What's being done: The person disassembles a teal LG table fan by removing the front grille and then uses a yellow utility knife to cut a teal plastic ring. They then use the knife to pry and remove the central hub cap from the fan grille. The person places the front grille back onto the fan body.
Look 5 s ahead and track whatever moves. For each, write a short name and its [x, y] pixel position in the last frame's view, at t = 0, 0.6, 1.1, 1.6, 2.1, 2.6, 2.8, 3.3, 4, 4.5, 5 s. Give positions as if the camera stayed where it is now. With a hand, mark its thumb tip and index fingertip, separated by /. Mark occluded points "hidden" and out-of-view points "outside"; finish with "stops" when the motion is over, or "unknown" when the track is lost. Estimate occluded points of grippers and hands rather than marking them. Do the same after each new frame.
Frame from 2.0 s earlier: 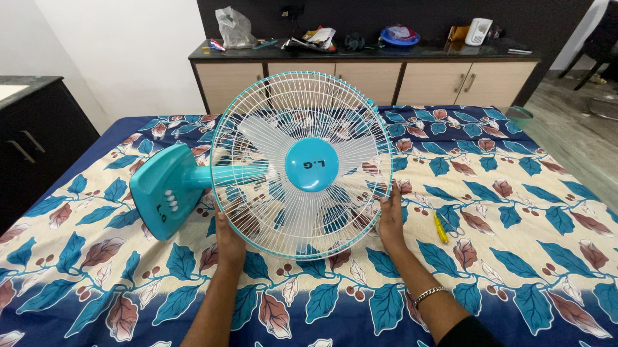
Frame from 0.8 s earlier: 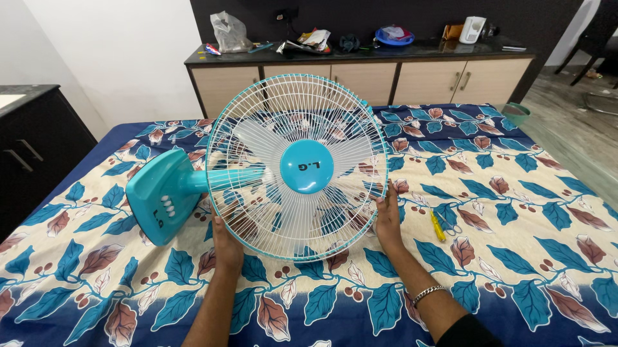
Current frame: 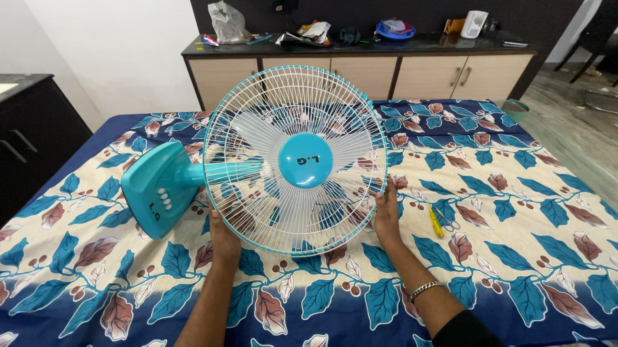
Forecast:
left hand: [214, 211]/[221, 193] [190, 211]/[183, 193] [174, 203]/[188, 183] [203, 192]/[208, 192] [205, 192]/[209, 192] [207, 192]/[210, 195] [207, 192]/[210, 195] [208, 192]/[211, 195] [209, 193]/[211, 191] [209, 192]/[211, 191] [204, 186]/[202, 176]
right hand: [378, 192]/[387, 178] [387, 195]/[392, 178] [409, 168]/[393, 155] [381, 173]/[369, 164] [377, 172]/[364, 164] [376, 172]/[364, 165] [377, 172]/[364, 164] [377, 172]/[364, 165] [376, 171]/[364, 164] [376, 171]/[363, 164] [380, 165]/[368, 158]

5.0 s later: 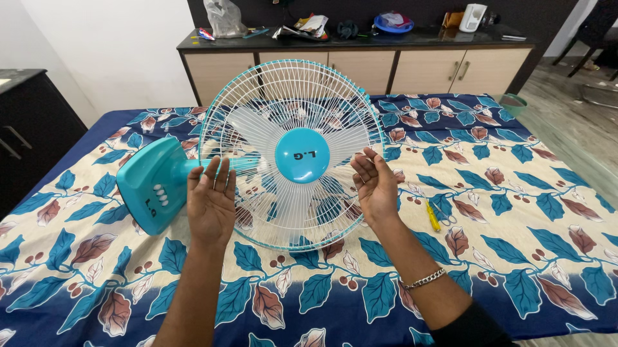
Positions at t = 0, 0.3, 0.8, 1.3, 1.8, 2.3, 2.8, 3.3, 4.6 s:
white front grille with teal cap: [301, 155] [301, 155] [301, 155] [301, 155] [301, 155] [303, 154] [305, 156] [326, 153] [301, 166]
teal plastic ring: [293, 155] [293, 155] [293, 155] [293, 155] [293, 155] [294, 154] [296, 152] [312, 141] [292, 165]
left hand: [203, 180]/[201, 169] [201, 180]/[201, 172] [202, 176]/[198, 169] [219, 165]/[198, 148] [226, 168]/[196, 146] [235, 170]/[196, 154] [238, 174]/[198, 155] [252, 169]/[208, 143] [231, 177]/[198, 158]
right hand: [380, 159]/[368, 152] [378, 159]/[364, 153] [378, 153]/[369, 144] [378, 146]/[378, 140] [384, 151]/[388, 147] [378, 156]/[389, 144] [376, 159]/[389, 144] [399, 159]/[413, 146] [371, 174]/[384, 161]

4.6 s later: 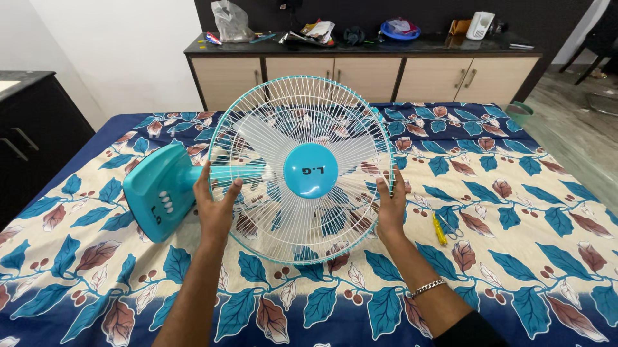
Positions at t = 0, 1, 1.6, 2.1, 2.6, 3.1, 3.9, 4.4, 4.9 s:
white front grille with teal cap: [310, 171] [238, 162] [242, 173] [237, 171] [248, 174] [288, 172] [338, 200] [368, 209] [389, 209]
teal plastic ring: [301, 170] [231, 162] [233, 175] [230, 175] [244, 174] [276, 172] [342, 206] [374, 213] [399, 211]
left hand: [241, 181]/[208, 162] [166, 181]/[131, 168] [162, 184]/[120, 178] [155, 185]/[132, 178] [167, 189]/[148, 181] [204, 190]/[183, 171] [253, 202]/[247, 193] [254, 196]/[240, 175] [110, 194]/[92, 199]
right hand: [380, 180]/[393, 167] [301, 158]/[314, 144] [314, 163]/[322, 149] [309, 180]/[317, 164] [321, 184]/[328, 168] [369, 179]/[358, 175] [432, 181]/[412, 176] [454, 206]/[442, 199] [469, 197]/[458, 211]

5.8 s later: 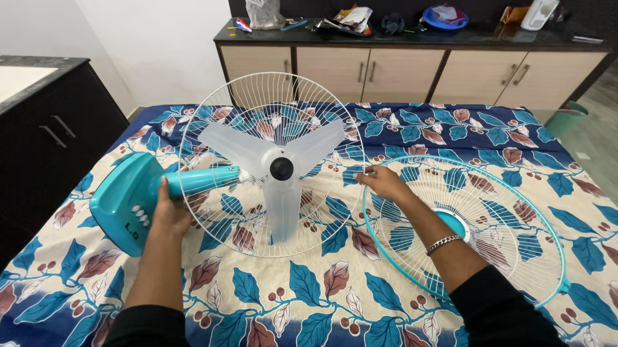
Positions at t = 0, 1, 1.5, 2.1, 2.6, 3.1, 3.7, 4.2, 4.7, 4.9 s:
teal table fan body: [238, 173] [180, 173] [179, 191] [217, 192] stops
leaf-patterned bedsheet: [314, 220] [314, 220] [314, 220] [314, 220] [314, 220] [327, 214] [350, 216] [360, 220] [363, 215] [363, 215]
left hand: [160, 180]/[186, 171] [79, 187]/[104, 193] [87, 211]/[108, 213] [88, 218]/[80, 230] [338, 221]/[327, 217] [339, 235]/[335, 235] [366, 235]/[362, 234] [379, 240]/[375, 238] [393, 234]/[381, 231] [362, 207]/[350, 206]
right hand: [356, 178]/[364, 175] [309, 160]/[305, 159] [299, 174]/[300, 172] [422, 147]/[425, 140] [593, 230]/outside [614, 239]/outside outside outside outside [572, 160]/[601, 157]

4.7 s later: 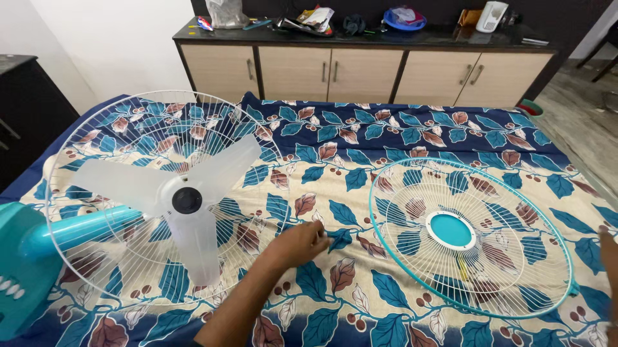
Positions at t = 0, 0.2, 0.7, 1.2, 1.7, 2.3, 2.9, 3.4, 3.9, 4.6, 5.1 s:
teal table fan body: [144, 214] [144, 214] [144, 214] [142, 210] [134, 169] [130, 170] [133, 174] stops
white front grille with teal cap: [452, 230] [452, 230] [452, 230] [452, 230] [452, 230] [452, 230] [452, 230] [464, 232] [417, 204] [342, 213] [337, 217]
teal plastic ring: [469, 238] [469, 238] [469, 238] [469, 238] [469, 238] [469, 238] [469, 238] [479, 237] [426, 207] [343, 214] [337, 220]
left hand: [328, 239]/[319, 235] [282, 214]/[274, 212] [71, 265]/[91, 263] [64, 225]/[99, 220] [51, 180]/[82, 180] [56, 188]/[86, 183] [80, 217]/[46, 222] [286, 222]/[271, 206] [312, 221]/[309, 212] [264, 226]/[257, 216] [254, 223]/[253, 214]
right hand: [574, 205]/[601, 209] [508, 162]/[535, 159] [303, 183]/[321, 162] [274, 188]/[275, 177] [268, 158]/[266, 150] [248, 154]/[251, 145] [330, 184]/[351, 168] [391, 263]/[399, 244] [388, 260]/[385, 245] [361, 289]/[363, 263] [436, 229]/[429, 233]

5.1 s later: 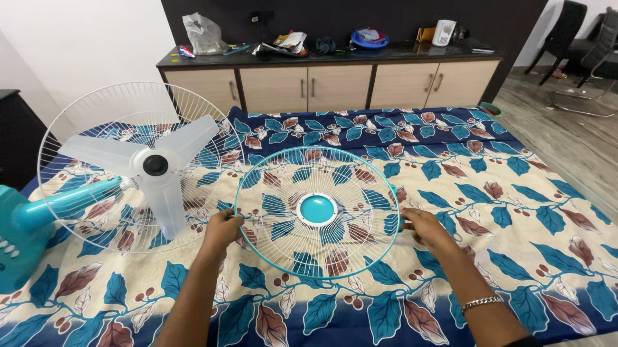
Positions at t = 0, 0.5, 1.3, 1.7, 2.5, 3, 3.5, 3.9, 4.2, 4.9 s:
white front grille with teal cap: [317, 209] [323, 204] [323, 202] [324, 202] [326, 154] [329, 144] stops
teal plastic ring: [318, 212] [325, 208] [332, 190] [341, 198] [496, 106] [421, 93] [311, 168] [300, 182] [304, 182] [316, 170]
left hand: [242, 219]/[240, 213] [247, 216]/[242, 207] [268, 204]/[250, 191] [265, 226]/[271, 229] [293, 179]/[287, 178] [301, 177]/[293, 166] [312, 206]/[306, 186] [305, 236]/[311, 227] [310, 251]/[313, 237] [303, 236]/[307, 225]
right hand: [403, 209]/[398, 215] [397, 208]/[397, 209] [406, 190]/[406, 201] [421, 182]/[413, 190] [460, 180]/[454, 183] [423, 182]/[412, 186] [314, 213]/[309, 217] [273, 288]/[271, 290] [248, 320]/[226, 315] [418, 230]/[435, 221]

